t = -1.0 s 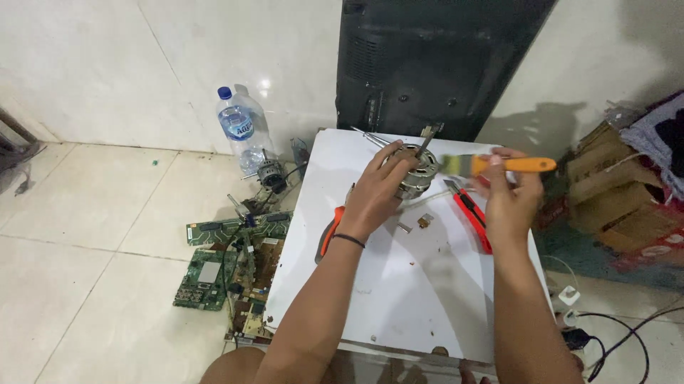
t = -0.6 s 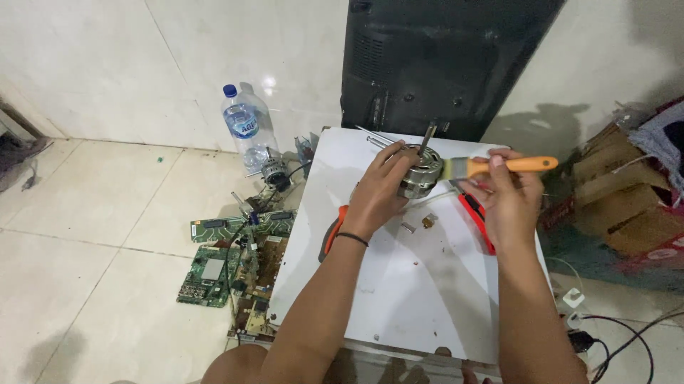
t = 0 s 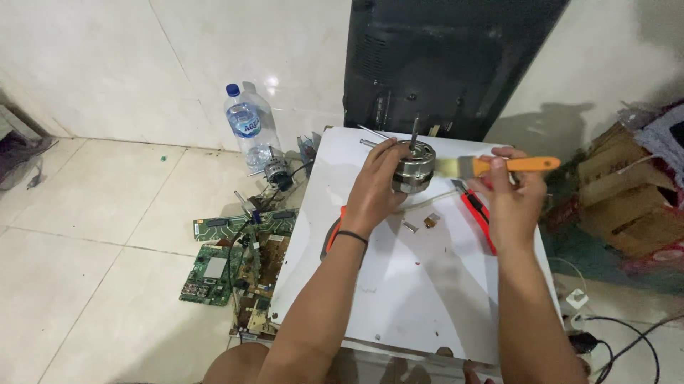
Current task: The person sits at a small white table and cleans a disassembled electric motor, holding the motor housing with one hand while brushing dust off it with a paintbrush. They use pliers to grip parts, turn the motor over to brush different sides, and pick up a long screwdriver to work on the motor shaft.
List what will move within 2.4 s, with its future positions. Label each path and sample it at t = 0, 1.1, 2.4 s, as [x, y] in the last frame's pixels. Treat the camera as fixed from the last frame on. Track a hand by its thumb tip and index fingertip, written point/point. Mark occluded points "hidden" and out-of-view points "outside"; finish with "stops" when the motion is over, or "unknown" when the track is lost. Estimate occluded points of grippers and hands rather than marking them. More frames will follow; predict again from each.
orange-handled paintbrush: [498, 165] [474, 196] [440, 188]
left hand: [405, 190]/[408, 153] [415, 184]/[392, 140] [409, 210]/[396, 164]
right hand: [494, 162]/[492, 155] [465, 166]/[453, 171] [405, 203]/[440, 169]

